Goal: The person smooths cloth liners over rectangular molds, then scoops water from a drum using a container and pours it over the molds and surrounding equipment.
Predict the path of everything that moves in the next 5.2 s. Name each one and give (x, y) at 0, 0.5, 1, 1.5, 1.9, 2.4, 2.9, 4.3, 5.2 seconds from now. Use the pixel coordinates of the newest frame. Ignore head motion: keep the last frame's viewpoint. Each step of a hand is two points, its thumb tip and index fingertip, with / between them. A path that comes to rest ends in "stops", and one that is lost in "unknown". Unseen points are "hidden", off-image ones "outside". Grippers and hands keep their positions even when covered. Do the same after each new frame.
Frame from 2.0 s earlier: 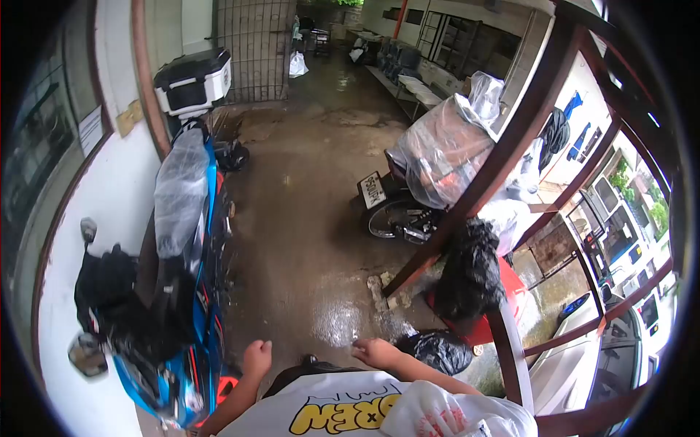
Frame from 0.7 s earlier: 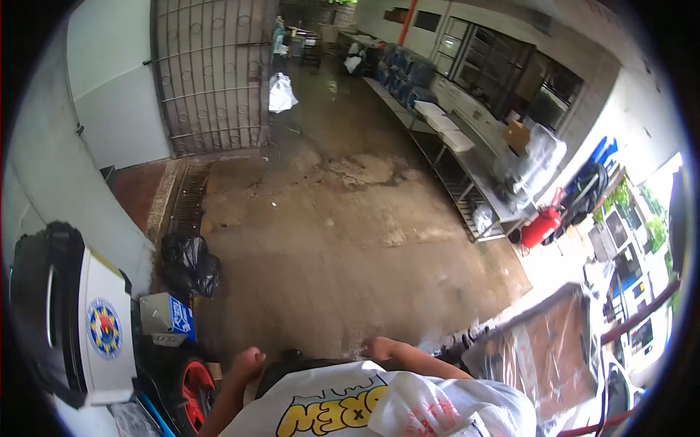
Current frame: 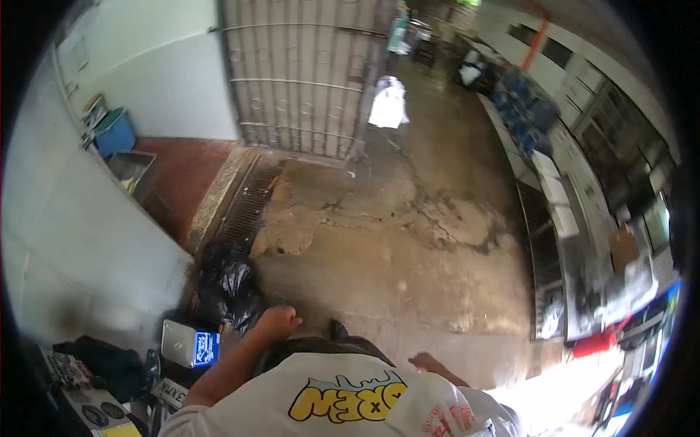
left hand: (299, 319)/(289, 319) (227, 238)/(223, 242) (179, 120)/(174, 118) (139, 80)/(135, 81) (120, 104)/(117, 108) (98, 96)/(96, 99) (83, 111)/(80, 115) (35, 195)/(36, 198) unknown
right hand: (408, 363)/(412, 360) (280, 174)/(279, 175) (231, 111)/(235, 110) (176, 67)/(177, 69) (150, 79)/(151, 82) (128, 83)/(129, 84) (92, 95)/(93, 97) (20, 195)/(20, 199) unknown

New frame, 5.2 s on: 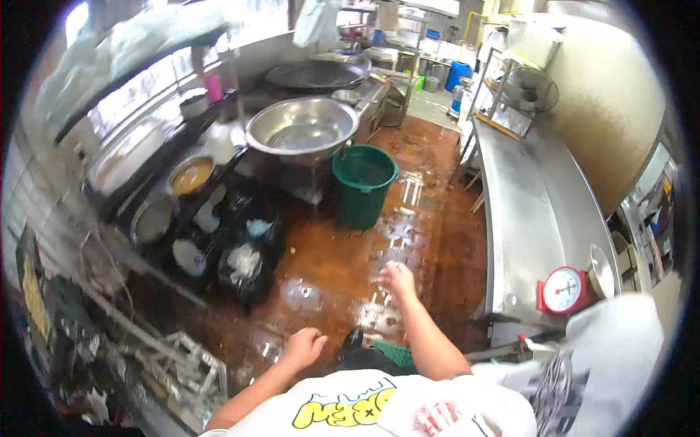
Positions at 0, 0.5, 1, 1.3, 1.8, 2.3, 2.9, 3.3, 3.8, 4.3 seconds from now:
left hand: (326, 337)/(320, 335) (368, 199)/(365, 198) (431, 122)/(428, 122) (445, 111)/(442, 111) (423, 98)/(422, 100) (436, 77)/(434, 77) (440, 71)/(439, 71) (434, 69)/(433, 71) (435, 60)/(434, 60) (430, 63)/(429, 64)
right hand: (388, 262)/(386, 265) (416, 198)/(414, 201) (452, 148)/(453, 151) (457, 130)/(457, 133) (448, 95)/(448, 97) (451, 85)/(451, 88) (454, 75)/(454, 77) (446, 70)/(446, 72) (446, 68)/(446, 70) (439, 63)/(439, 64)

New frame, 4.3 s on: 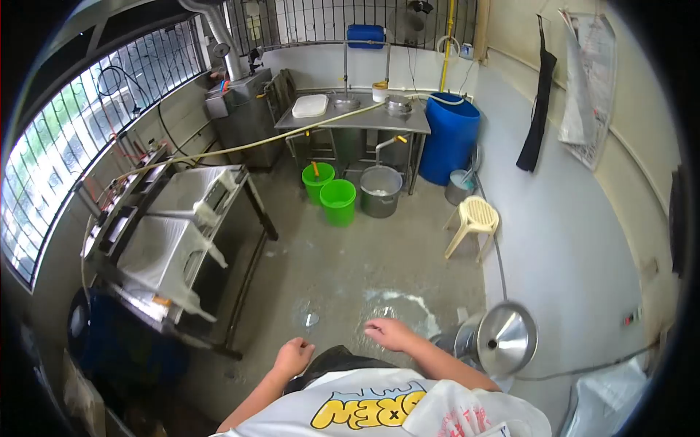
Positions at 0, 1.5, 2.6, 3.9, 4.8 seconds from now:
left hand: (311, 344)/(306, 344) (398, 113)/(396, 118) (413, 98)/(410, 102) stops
right hand: (368, 330)/(368, 323) (455, 131)/(454, 135) (458, 91)/(460, 92) (452, 92)/(455, 92) (421, 89)/(420, 91)

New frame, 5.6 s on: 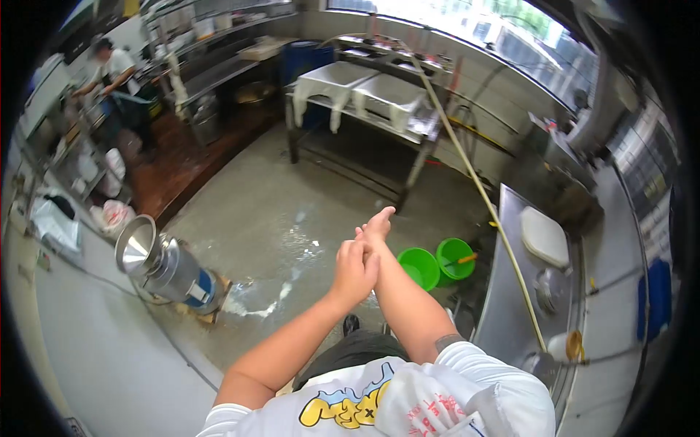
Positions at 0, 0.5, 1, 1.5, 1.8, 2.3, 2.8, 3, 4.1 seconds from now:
left hand: (379, 258)/(374, 252) (333, 147)/(329, 143) (292, 95)/(289, 91) (255, 64)/(252, 63) (259, 60)/(257, 59) (269, 45)/(267, 45) (253, 51)/(251, 52) (249, 57)/(247, 58) (297, 44)/(295, 47)
right hand: (394, 204)/(376, 213) (339, 128)/(328, 141) (303, 80)/(298, 93) (270, 58)/(266, 70) (263, 57)/(259, 67) (279, 47)/(275, 55) (287, 36)/(288, 39) (301, 45)/(306, 44) (312, 41)/(318, 44)

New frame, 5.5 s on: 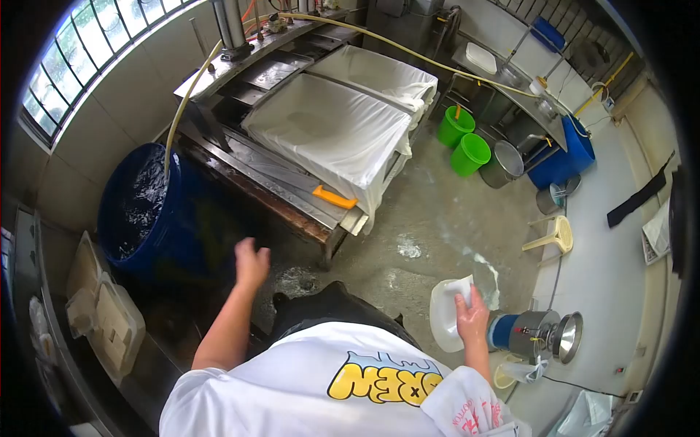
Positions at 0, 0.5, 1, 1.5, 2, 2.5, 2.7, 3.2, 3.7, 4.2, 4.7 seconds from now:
white plastic jug scoop: (448, 314) (480, 182) (426, 61) (456, 61) outside (119, 198) stops
left hand: (262, 248)/(252, 239) (383, 165)/(378, 148) (369, 160)/(343, 142) (369, 157)/(345, 143) (396, 148)/(382, 156) (395, 154)/(383, 157) (393, 157)/(382, 158) (393, 154)/(383, 155) (388, 163)/(382, 167) (389, 159)/(380, 160) (411, 130)/(392, 116)
right hand: (457, 294)/(469, 282) (466, 170)/(460, 142) (408, 64)/(403, 57) (444, 48)/(441, 37) outside (373, 122)/(358, 107) (399, 113)/(389, 103) (414, 115)/(413, 97) (414, 113)/(411, 97) (421, 107)/(416, 93) (428, 80)/(427, 72)

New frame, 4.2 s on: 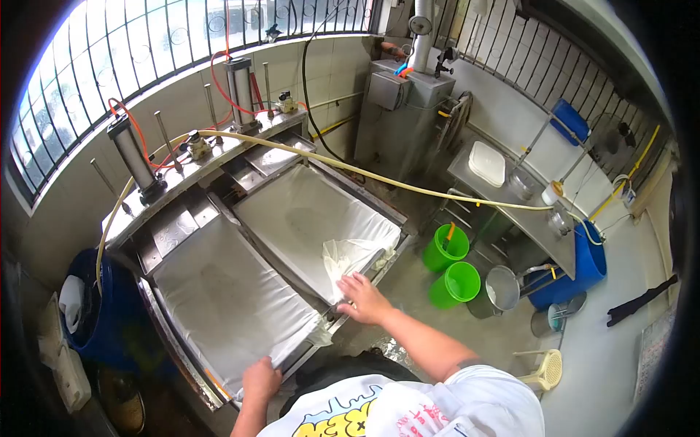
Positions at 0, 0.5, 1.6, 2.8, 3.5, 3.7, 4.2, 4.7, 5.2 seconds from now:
white cloth liner: (315, 224) (313, 234) (319, 233) (320, 237) (325, 241) (329, 241) (325, 253) (327, 250) (321, 237)
left hand: (277, 368)/(268, 366) (308, 345)/(281, 327) (345, 279)/(338, 277) (333, 287)/(325, 288) (257, 221)/(251, 225) (253, 214)/(262, 217) (212, 189)/(207, 193) (210, 181)/(208, 181) (274, 229)/(255, 232)
right hand: (342, 300)/(342, 276) (385, 234)/(389, 217) (380, 222)/(379, 223) (378, 200)/(372, 194) (307, 174)/(309, 163) (309, 173)/(309, 162) (310, 173)/(313, 166) (317, 143)/(319, 149) (352, 192)/(347, 187)

